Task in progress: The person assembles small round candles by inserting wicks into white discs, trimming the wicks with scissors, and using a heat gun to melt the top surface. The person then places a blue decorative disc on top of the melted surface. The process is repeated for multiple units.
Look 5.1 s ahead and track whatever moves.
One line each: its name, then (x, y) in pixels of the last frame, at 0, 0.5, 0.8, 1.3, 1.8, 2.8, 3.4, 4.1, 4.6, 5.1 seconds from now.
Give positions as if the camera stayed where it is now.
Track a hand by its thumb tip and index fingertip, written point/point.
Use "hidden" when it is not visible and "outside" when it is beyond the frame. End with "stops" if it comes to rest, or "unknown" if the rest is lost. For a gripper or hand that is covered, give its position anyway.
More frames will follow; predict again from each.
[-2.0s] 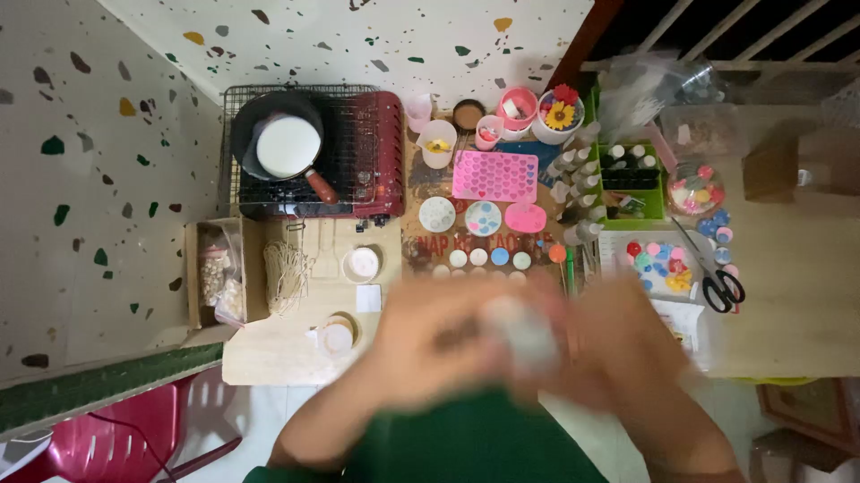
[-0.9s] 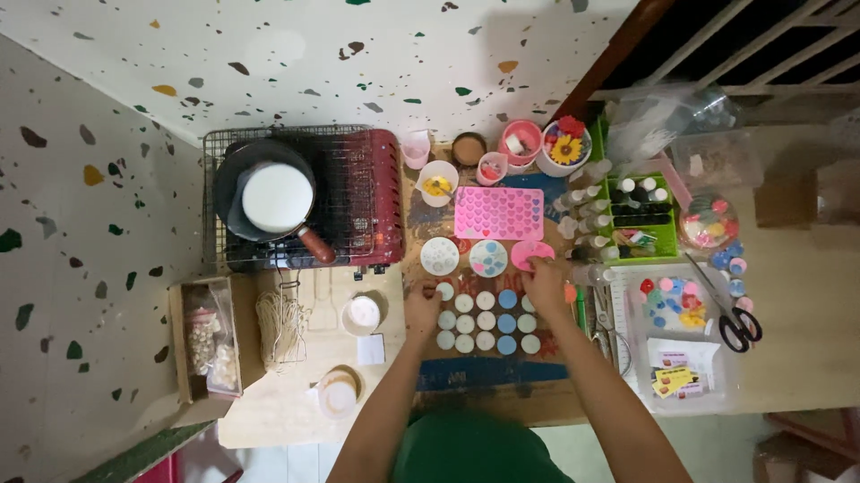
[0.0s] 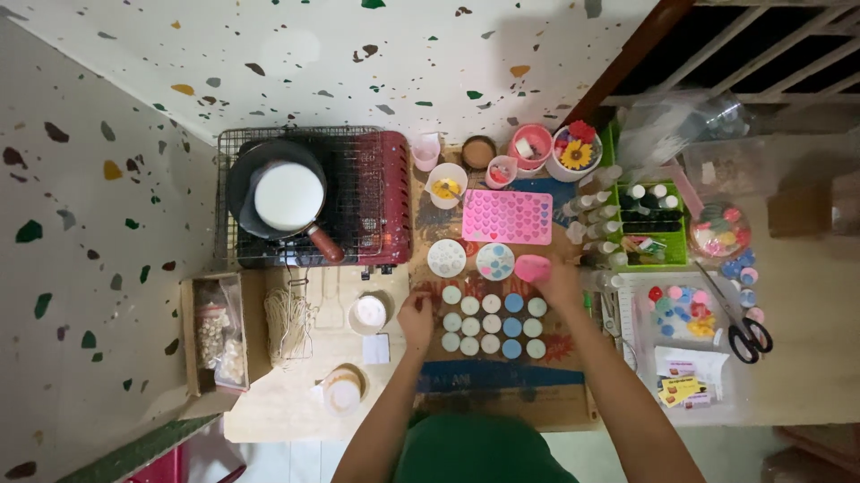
round white silicone mold with colored wax shapes: (494, 262) (494, 262) (494, 258) (494, 271) (514, 317) (526, 342) (529, 344) (503, 313) (506, 311) (509, 309)
left hand: (425, 298)/(428, 295) (428, 316)/(433, 312) (424, 324)/(428, 318) (471, 280)/(462, 274) (522, 304)/(516, 305) (508, 306)/(510, 318) (515, 312)/(515, 315) (480, 294)/(480, 295) (495, 299)/(488, 289) (505, 300)/(497, 289)
right hand: (534, 279)/(547, 260) (495, 275)/(517, 251) (485, 273)/(511, 245) (499, 271)/(510, 251) (521, 320)/(542, 288) (521, 336)/(540, 321) (519, 340)/(538, 331) (571, 320)/(555, 304) (567, 319)/(542, 325) (533, 308)/(516, 333)

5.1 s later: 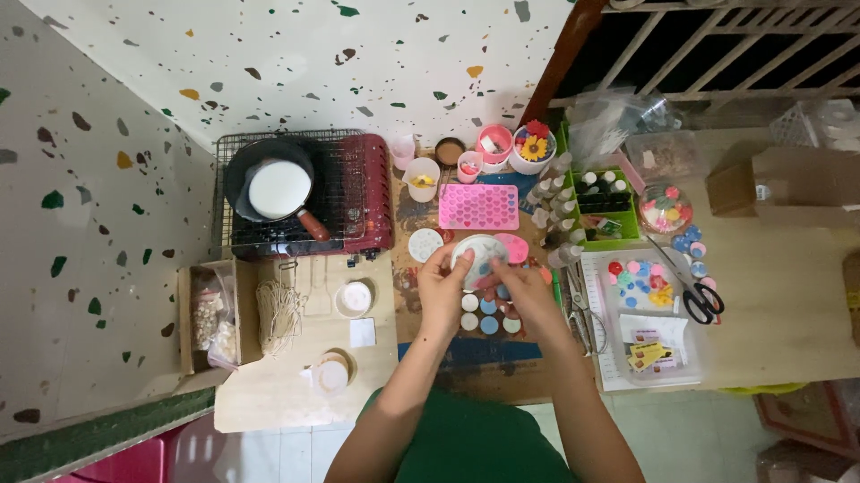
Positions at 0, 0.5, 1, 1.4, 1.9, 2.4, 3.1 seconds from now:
left hand: (473, 251)/(466, 244) (472, 250)/(468, 244) (467, 252)/(457, 249) (495, 258)/(475, 247) (490, 255)/(469, 245) (465, 238)/(463, 243) (496, 260)/(479, 251)
right hand: (498, 259)/(486, 285) (487, 265)/(484, 288) (516, 268)/(508, 287) (509, 253)/(492, 281) (511, 247)/(493, 276) (525, 254)/(516, 274) (506, 259)/(499, 285)

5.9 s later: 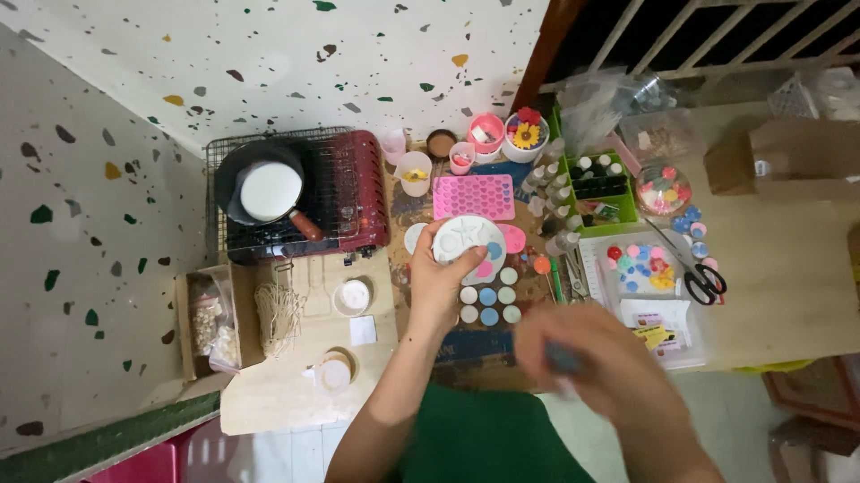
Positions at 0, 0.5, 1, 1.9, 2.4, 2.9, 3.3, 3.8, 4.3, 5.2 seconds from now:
round white silicone mold with colored wax shapes: (469, 248) (469, 239) (472, 229) (462, 244) stops
bunch of small blue wax shapes: (562, 358) (515, 282) (516, 272) (531, 276) (537, 275) (501, 266) (559, 316) hidden hidden (379, 251)
left hand: (479, 256)/(453, 221) (486, 237)/(454, 209) (487, 221)/(453, 193) (464, 230)/(446, 226) (450, 231)/(449, 234) (492, 240)/(501, 247) (547, 270)/(621, 270) unknown
right hand: (548, 322)/(539, 374) (503, 239)/(479, 269) (505, 222)/(481, 256) (537, 251)/(523, 253) (556, 252)/(536, 250) (568, 249)/(524, 243) (672, 284)/(630, 261) (696, 308)/(658, 287) (687, 295)/(651, 277) (464, 269)/(468, 273)

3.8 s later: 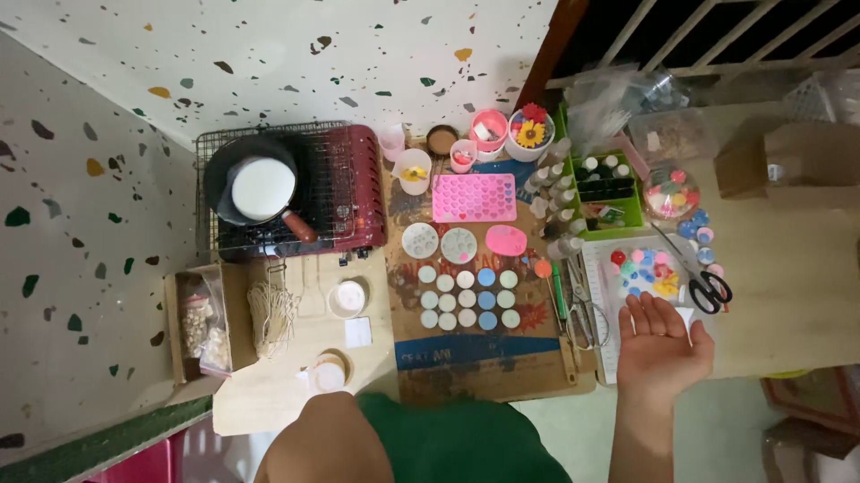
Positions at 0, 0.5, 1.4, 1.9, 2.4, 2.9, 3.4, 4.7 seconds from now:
white round tealight candle: (427, 275) (427, 275) (427, 275) (427, 275) (425, 247) (453, 261) (479, 283) (489, 258)
bunch of small blue wax shapes: hidden hidden (370, 256) (376, 259) (385, 280) (446, 278) (469, 293) (482, 278)
right hand: (699, 326)/(660, 302) (690, 313)/(653, 292) (460, 271)/(464, 275) (431, 282)/(438, 267) (420, 265)/(428, 242) (446, 280)/(454, 241) (481, 278)/(482, 278) (497, 304)/(515, 291)

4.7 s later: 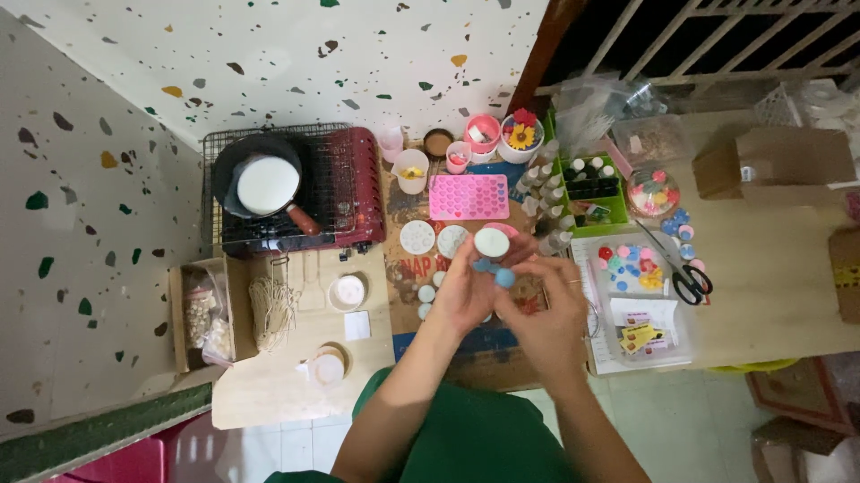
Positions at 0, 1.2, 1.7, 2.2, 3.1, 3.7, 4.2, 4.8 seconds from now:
white round tealight candle: (492, 241) (436, 248) (418, 267) (422, 274) stops
blue decorative wax disc: (504, 278) hidden hidden hidden (491, 323) (518, 276) (531, 260) (541, 269)
bunch of small blue wax shapes: (484, 266) (429, 267) hidden hidden (411, 294) stops
left hand: (469, 229)/(507, 228) (421, 243)/(441, 241) (420, 257)/(414, 267) (414, 269)/(407, 272) (491, 313)/(484, 312) (497, 267)/(509, 265) (537, 271)/(527, 247) (541, 273)/(538, 255)
right hand: (499, 287)/(516, 273) (536, 285)/(543, 282) (551, 319)/(558, 316) (555, 322)/(562, 321) (484, 334)/(492, 321) (539, 285)/(543, 288) (592, 266)/(588, 254) (581, 286)/(585, 286)

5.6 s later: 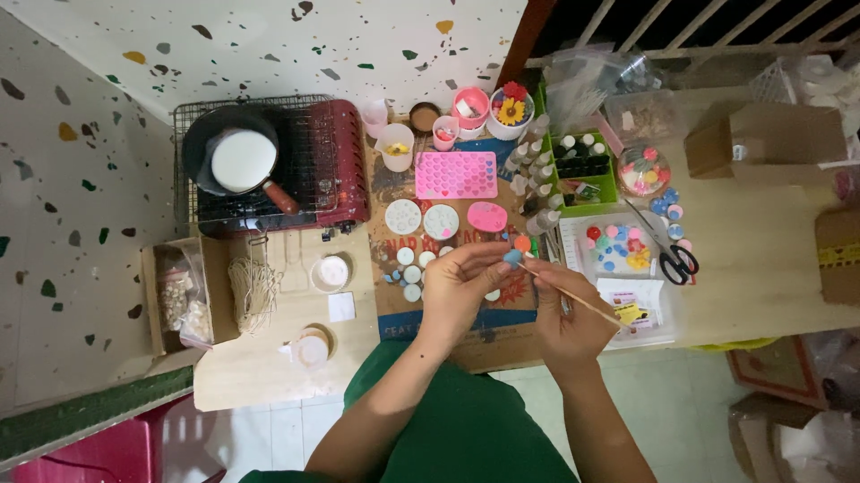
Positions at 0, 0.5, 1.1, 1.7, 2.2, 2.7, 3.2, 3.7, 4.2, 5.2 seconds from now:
blue decorative wax disc: (512, 256) (512, 256) (511, 252) (520, 249) (542, 258) (545, 260) (548, 261) (554, 264) (551, 267) (618, 319)
thin wooden stick: (574, 295) (569, 298) (562, 290) (552, 278) (577, 293) (583, 297) (586, 295) (591, 296) hidden hidden
left hand: (509, 265)/(503, 244) (510, 266)/(504, 246) (511, 261)/(506, 244) (509, 259)/(514, 244) (532, 266)/(535, 257) (538, 266)/(536, 257) (542, 265)/(539, 257) (551, 268)/(545, 259) (541, 271)/(543, 261) (600, 312)/(610, 309)
right hand: (538, 271)/(541, 275) (532, 273)/(535, 272) (523, 260)/(530, 267) (550, 286)/(555, 279) (574, 295)/(581, 289) (573, 289)/(575, 292) (570, 285)/(578, 292) (572, 283)/(583, 292) (602, 315)/(611, 313) (611, 355)/(656, 320)

